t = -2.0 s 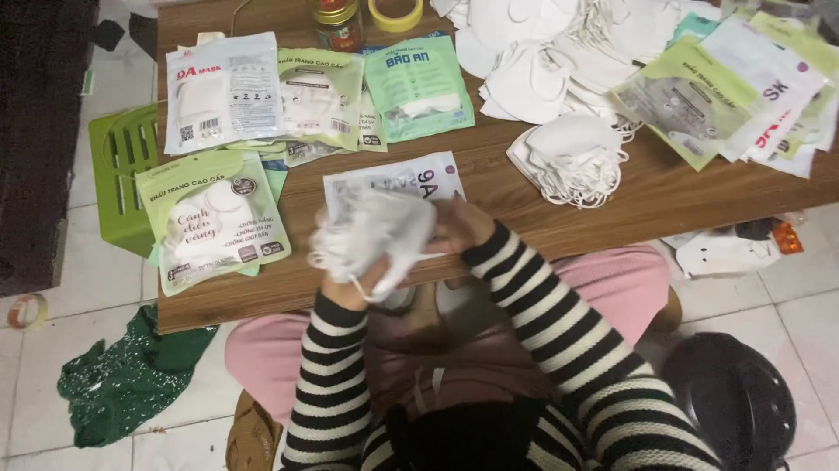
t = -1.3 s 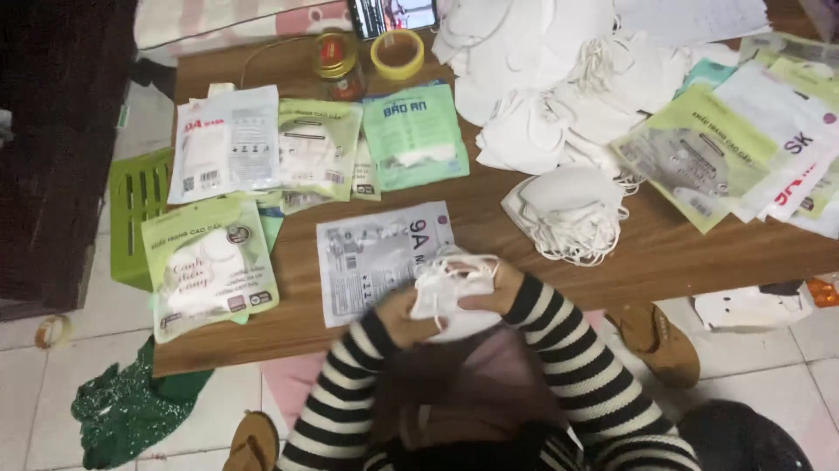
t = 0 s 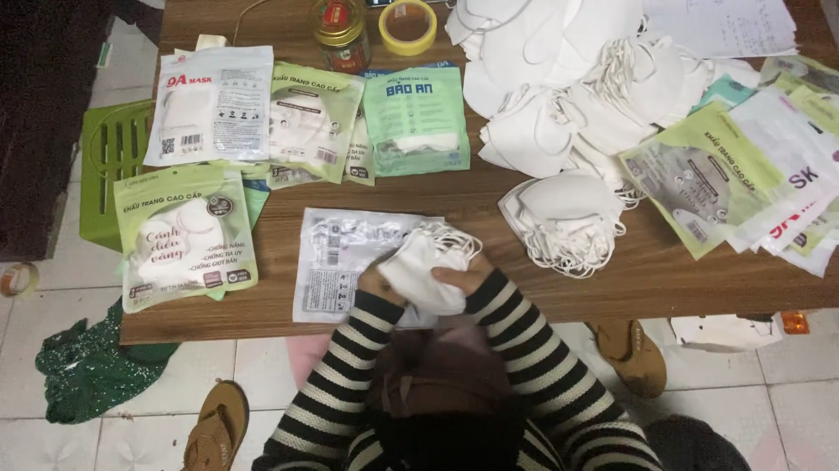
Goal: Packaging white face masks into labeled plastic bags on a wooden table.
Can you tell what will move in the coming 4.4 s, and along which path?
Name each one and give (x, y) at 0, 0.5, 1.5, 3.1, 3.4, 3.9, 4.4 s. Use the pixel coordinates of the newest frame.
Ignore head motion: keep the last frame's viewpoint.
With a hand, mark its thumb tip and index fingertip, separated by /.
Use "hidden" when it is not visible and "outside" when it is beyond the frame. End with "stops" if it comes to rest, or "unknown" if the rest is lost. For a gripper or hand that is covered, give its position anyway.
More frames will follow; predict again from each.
bundle of white face masks: (429, 267) (432, 275) (409, 319) (415, 104) (415, 104) (414, 104) (407, 101)
purple-lettered 9A MASK bag: (367, 267) (351, 291) (412, 321) (424, 108) stops
left hand: (424, 271)/(411, 251) (396, 285)/(394, 264) (383, 302)/(360, 251) (430, 228)/(428, 219) (425, 252)/(428, 243) (426, 257)/(431, 249) (430, 260)/(436, 254)
right hand: (432, 278)/(434, 255) (434, 284)/(447, 263) (430, 307)/(428, 273) (533, 271)/(537, 257) (438, 232)/(447, 193) (461, 178)/(420, 134) (445, 178)/(448, 143)

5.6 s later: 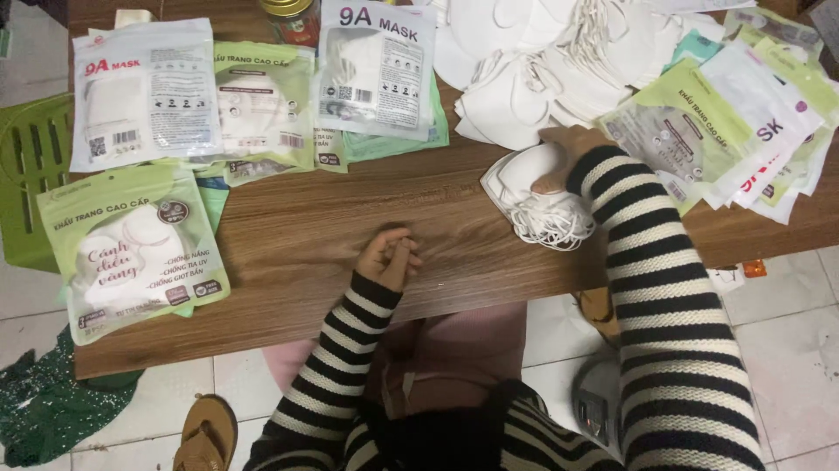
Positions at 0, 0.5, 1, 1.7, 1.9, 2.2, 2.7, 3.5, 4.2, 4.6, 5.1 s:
white face mask: (537, 174) (541, 177) (432, 250) (435, 254) (434, 253) (432, 252) hidden hidden hidden hidden hidden
white face mask: hidden hidden (528, 175) (528, 175) (528, 175) (518, 179) (420, 254) (421, 253) (425, 250) (419, 247) hidden
white face mask: hidden hidden hidden hidden hidden hidden (545, 178) (545, 178) (533, 184) (498, 209) (434, 258)
left hand: (405, 239)/(410, 233) (405, 235)/(409, 227) (407, 228)/(418, 215) (407, 230)/(416, 223) stops
right hand: (532, 190)/(541, 135) (540, 165)/(543, 148) (444, 236)/(446, 223) (532, 185)/(535, 149) (533, 185)/(535, 154) (535, 173)/(532, 160) (436, 236)/(439, 228) (442, 222)/(446, 209) (531, 188)/(531, 165) (507, 188)/(507, 177) (430, 240)/(434, 235)

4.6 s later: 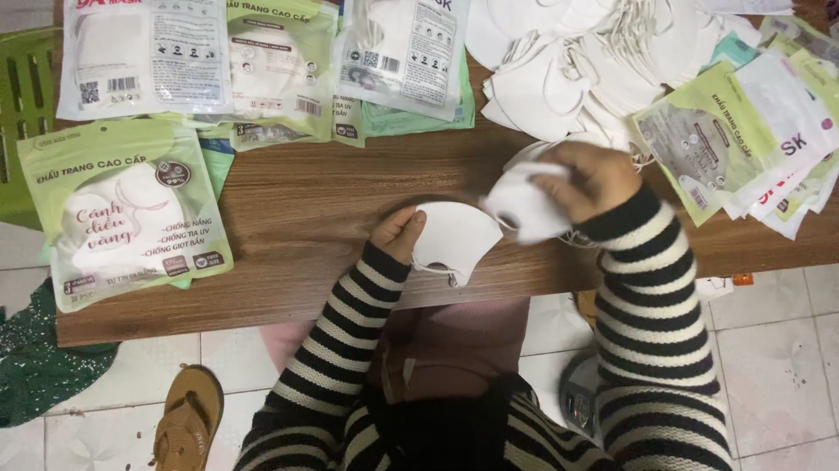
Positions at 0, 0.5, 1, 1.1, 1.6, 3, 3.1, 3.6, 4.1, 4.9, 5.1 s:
white face mask: (530, 201) (453, 246) (457, 253) (459, 253) (459, 257) hidden hidden hidden hidden hidden hidden
white face mask: hidden (580, 172) (580, 172) (580, 172) (580, 172) (487, 239) (466, 247) (459, 248) stops
left hand: (419, 214)/(427, 206) (418, 217)/(426, 208) (423, 223)/(432, 212) (424, 224)/(433, 213) (433, 225)/(440, 213) (423, 214)/(430, 205) stops
right hand: (537, 179)/(538, 167) (446, 226)/(451, 220) (448, 232)/(452, 222) (449, 233)/(452, 222) (455, 229)/(461, 220) (493, 206)/(497, 189) (475, 215)/(477, 202) (461, 219)/(467, 211) (553, 167)/(538, 141) (574, 157)/(572, 142) (578, 141)/(578, 133)

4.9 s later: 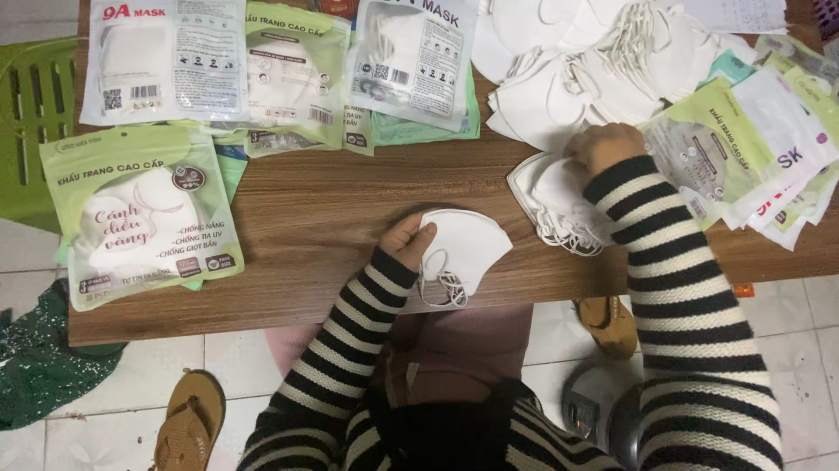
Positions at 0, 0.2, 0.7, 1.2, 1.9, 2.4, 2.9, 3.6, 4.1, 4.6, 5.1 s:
white face mask: (564, 183) (567, 180) (477, 244) (470, 243) (477, 251) (474, 248) hidden hidden hidden hidden hidden
white face mask: hidden hidden (585, 184) (585, 184) (558, 185) (542, 196) (467, 248) (470, 246) (469, 244) (467, 246) (454, 241)
white face mask: hidden hidden hidden hidden hidden hidden (575, 186) (575, 186) (575, 186) (567, 185) (528, 228)
right hand: (574, 168)/(572, 153) (578, 152)/(578, 145) (478, 219)/(482, 209) (485, 208)/(490, 196) (567, 190)/(562, 164) (557, 176)/(560, 166) (467, 225)/(471, 221) (578, 177)/(567, 153) (578, 182)/(585, 151) (581, 185)/(588, 163) (534, 197)/(529, 178)

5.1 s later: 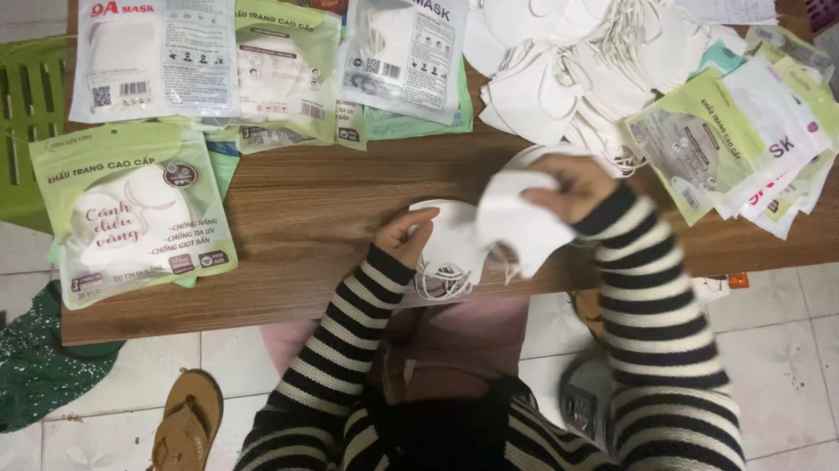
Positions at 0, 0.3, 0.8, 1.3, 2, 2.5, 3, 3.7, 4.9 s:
white face mask: (522, 220) (467, 247) (465, 250) (463, 250) hidden hidden hidden hidden hidden
white face mask: hidden (569, 185) (569, 185) (559, 184) (475, 249) (463, 249) stops
white face mask: hidden hidden hidden hidden (579, 190) (579, 190) (579, 190) (560, 186) (558, 204)
right hand: (528, 192)/(523, 174) (458, 227)/(456, 208) (551, 171)/(544, 150) (569, 176)/(569, 153) (475, 226)/(473, 214) (456, 228)/(460, 216) (478, 205)/(482, 188) (563, 190)/(569, 159) (558, 188)/(567, 171)

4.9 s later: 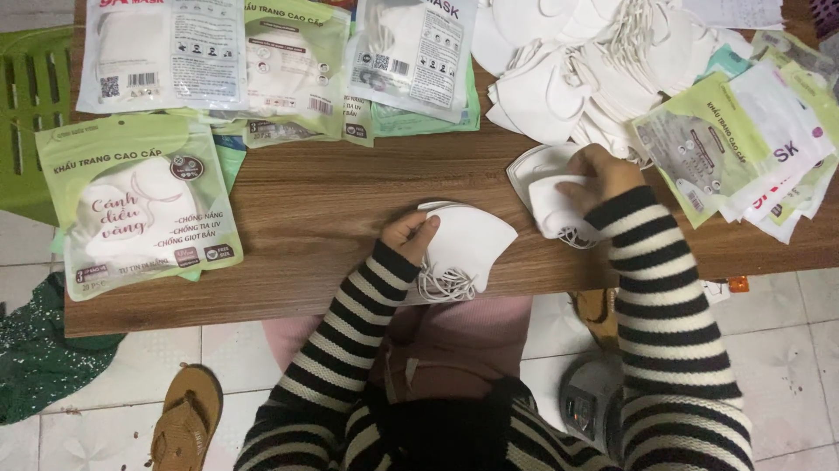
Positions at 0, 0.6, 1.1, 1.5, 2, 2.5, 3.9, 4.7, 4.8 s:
white face mask: (561, 205) (470, 251) (465, 246) (473, 244) (475, 253) (477, 248) (479, 262) (472, 257) (458, 251)
white face mask: hidden (574, 190) (574, 190) (574, 190) (574, 190) (574, 190) (570, 194) (584, 231) (568, 262)
left hand: (436, 218)/(440, 222) (431, 213)/(440, 219) (439, 219)/(443, 222) (436, 216)/(440, 214) (436, 218)/(438, 216) (436, 212)/(435, 205) (440, 228)/(443, 223) (434, 224)/(436, 220) (430, 223)/(433, 219)
right hand: (560, 190)/(570, 173) (468, 220)/(474, 211) (473, 212)/(481, 199) (574, 188)/(575, 157) (571, 192)/(584, 161) (569, 193)/(587, 161) (571, 195)/(585, 173) (583, 190)/(589, 172) (554, 210)/(558, 195)

